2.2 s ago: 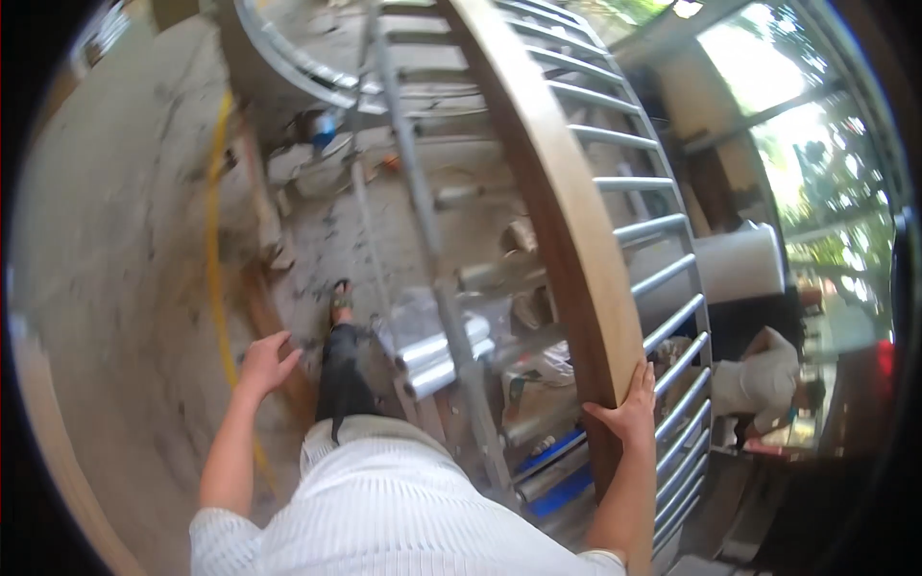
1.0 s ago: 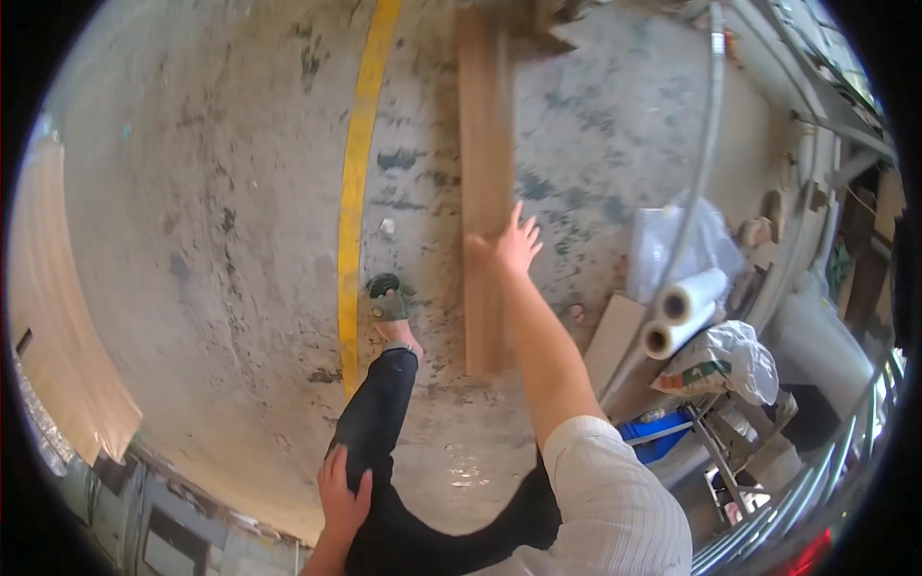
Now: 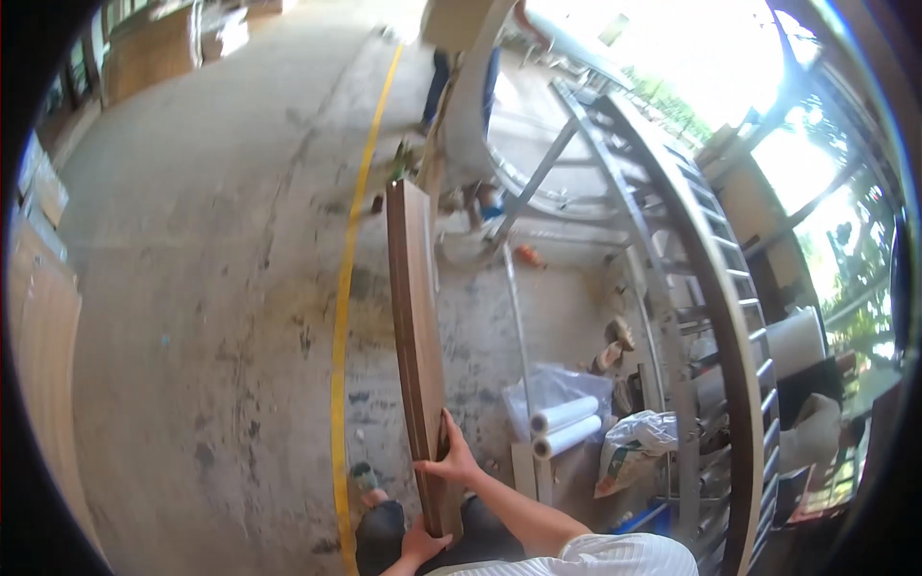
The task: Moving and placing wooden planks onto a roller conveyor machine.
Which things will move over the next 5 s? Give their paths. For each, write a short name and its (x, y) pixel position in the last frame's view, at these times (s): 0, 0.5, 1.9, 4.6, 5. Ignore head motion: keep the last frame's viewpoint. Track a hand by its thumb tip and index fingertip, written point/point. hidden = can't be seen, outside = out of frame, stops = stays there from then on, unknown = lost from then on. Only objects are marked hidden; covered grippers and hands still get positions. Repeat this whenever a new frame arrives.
short wooden plank bundle: (418, 353) (778, 349) (709, 86) (668, 175) (703, 160)
long wooden plank stack: (732, 338) (732, 338) (732, 338) (686, 284) (691, 281)
left hand: (454, 532)/(430, 516) (538, 343)/(557, 309) (672, 64)/(668, 70) (674, 156)/(677, 146) (708, 232)/(722, 223)
right hand: (419, 463)/(449, 409) (710, 400)/(746, 351) (817, 241)/(825, 243) (691, 261)/(719, 255) (693, 255)/(717, 251)

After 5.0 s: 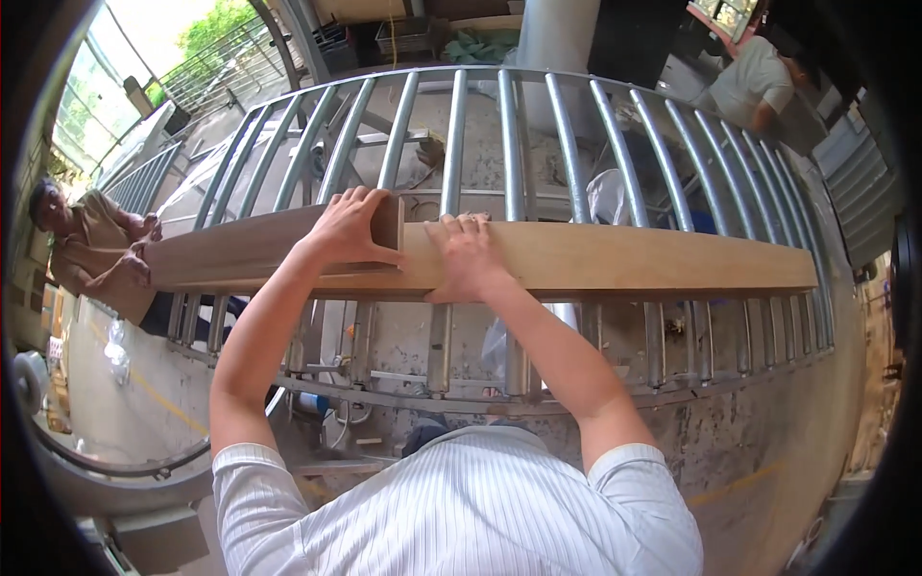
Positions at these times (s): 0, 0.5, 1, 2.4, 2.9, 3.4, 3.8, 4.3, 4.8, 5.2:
short wooden plank bundle: (262, 246) (242, 259) (248, 253) (256, 257) (242, 262) (236, 263) (235, 261) (234, 267) (224, 267) (223, 268)
long wooden plank stack: (461, 261) (433, 266) (439, 259) (433, 262) (424, 265) (411, 264) (413, 259) (402, 270) (353, 296) (329, 312)
left hand: (401, 263)/(386, 190) (382, 285)/(362, 246) (370, 283)/(354, 260) (385, 291)/(357, 229) (383, 328)/(340, 303) (396, 344)/(362, 324) (392, 345)/(360, 325) (393, 345)/(361, 326) (396, 348)/(366, 325) (399, 347)/(372, 326)
right hand: (432, 297)/(432, 220) (434, 301)/(434, 211) (428, 298)/(432, 212) (400, 296)/(405, 202) (380, 293)/(381, 206) (362, 291)/(362, 208) (363, 294)/(362, 209) (366, 296)/(366, 212) (366, 290)/(363, 208) (370, 288)/(362, 209)

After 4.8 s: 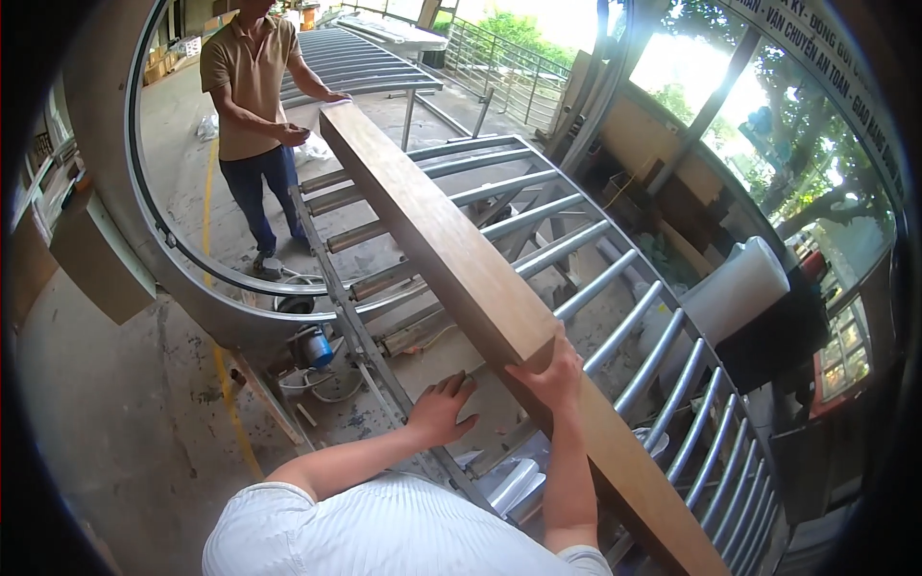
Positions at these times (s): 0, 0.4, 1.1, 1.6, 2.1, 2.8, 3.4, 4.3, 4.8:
short wooden plank bundle: (436, 230) (431, 227) (437, 227) (442, 228) (468, 242) (467, 256) (436, 237) stops
left hand: (475, 419)/(473, 384) (477, 419)/(475, 388) (478, 420)/(475, 395) (476, 425)/(475, 399) (462, 409)/(464, 386) (459, 403)/(455, 384) (467, 419)/(465, 397) stops

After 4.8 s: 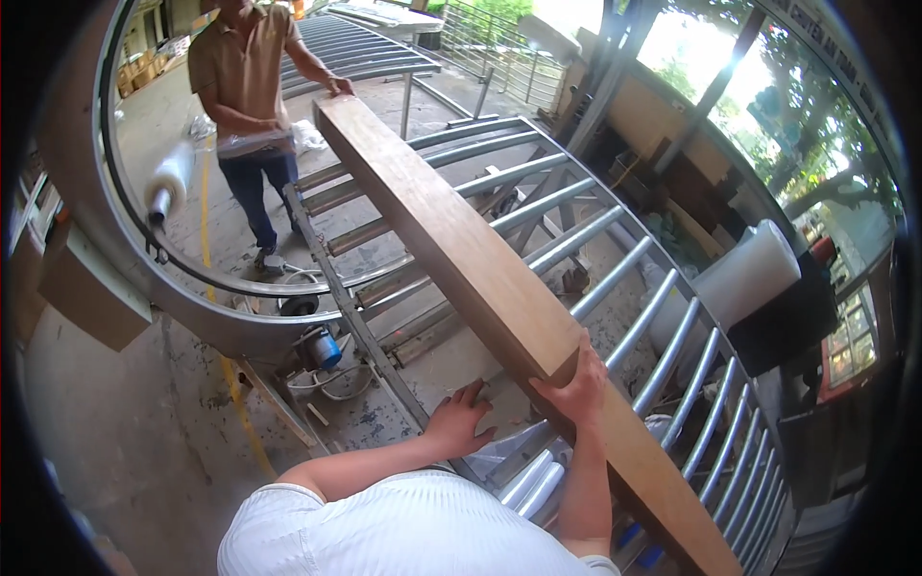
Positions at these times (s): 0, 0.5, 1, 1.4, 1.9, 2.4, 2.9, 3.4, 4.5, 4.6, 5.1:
short wooden plank bundle: (447, 233) (442, 232) (442, 230) (442, 229) (437, 225) (433, 220) (428, 216) (404, 185) (412, 193) (421, 199) (448, 220)
long wooden plank stack: (583, 396) (585, 394) (585, 389) (584, 386) (581, 385) (576, 379) (570, 372) (534, 336) (525, 323) (530, 329) (537, 344)
left hand: (491, 431)/(488, 408) (493, 432)/(489, 408) (493, 431)/(489, 407) (494, 431)/(490, 407) (495, 432)/(489, 407) (496, 431)/(490, 406) (495, 432)/(490, 407) (495, 431)/(489, 405) (497, 454)/(482, 430) (500, 459)/(484, 434) (498, 457)/(483, 440)

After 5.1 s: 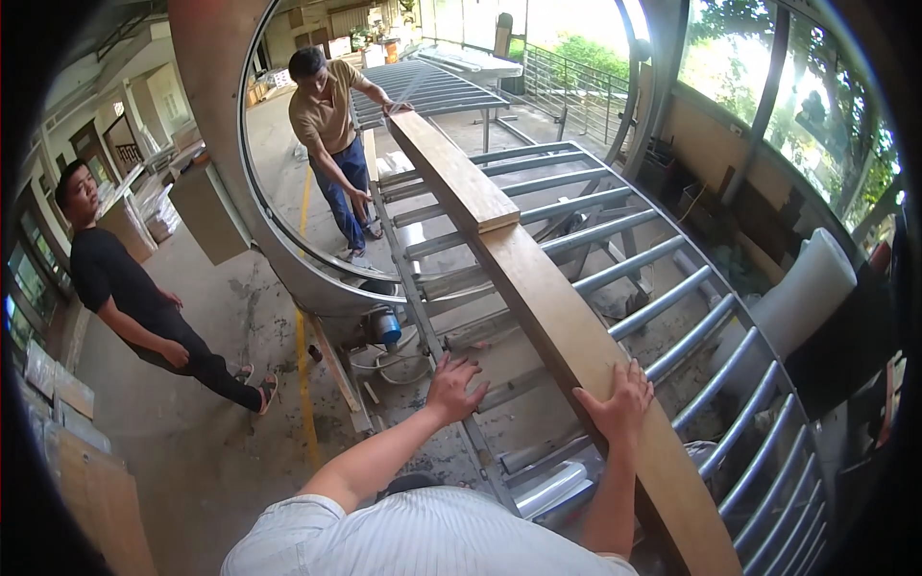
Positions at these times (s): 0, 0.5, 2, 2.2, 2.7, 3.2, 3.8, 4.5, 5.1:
long wooden plank stack: (521, 271) hidden hidden hidden hidden (515, 258) (513, 259) (507, 255) (501, 240)

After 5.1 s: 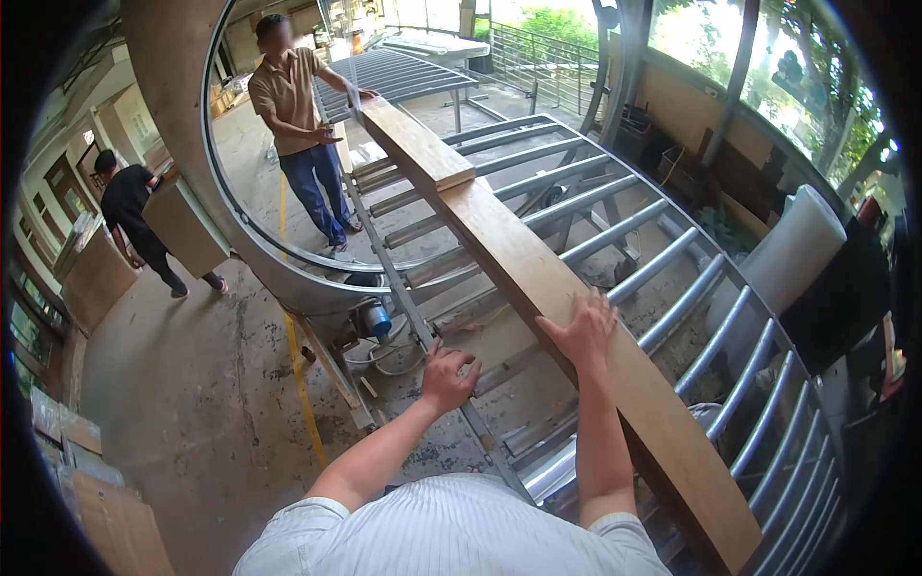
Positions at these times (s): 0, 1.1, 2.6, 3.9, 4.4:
long wooden plank stack: (478, 219) (456, 198) (456, 193) (455, 192) hidden
right hand: (544, 319)/(580, 293) (600, 393)/(630, 351) (596, 390)/(628, 347) (593, 385)/(625, 344) unknown

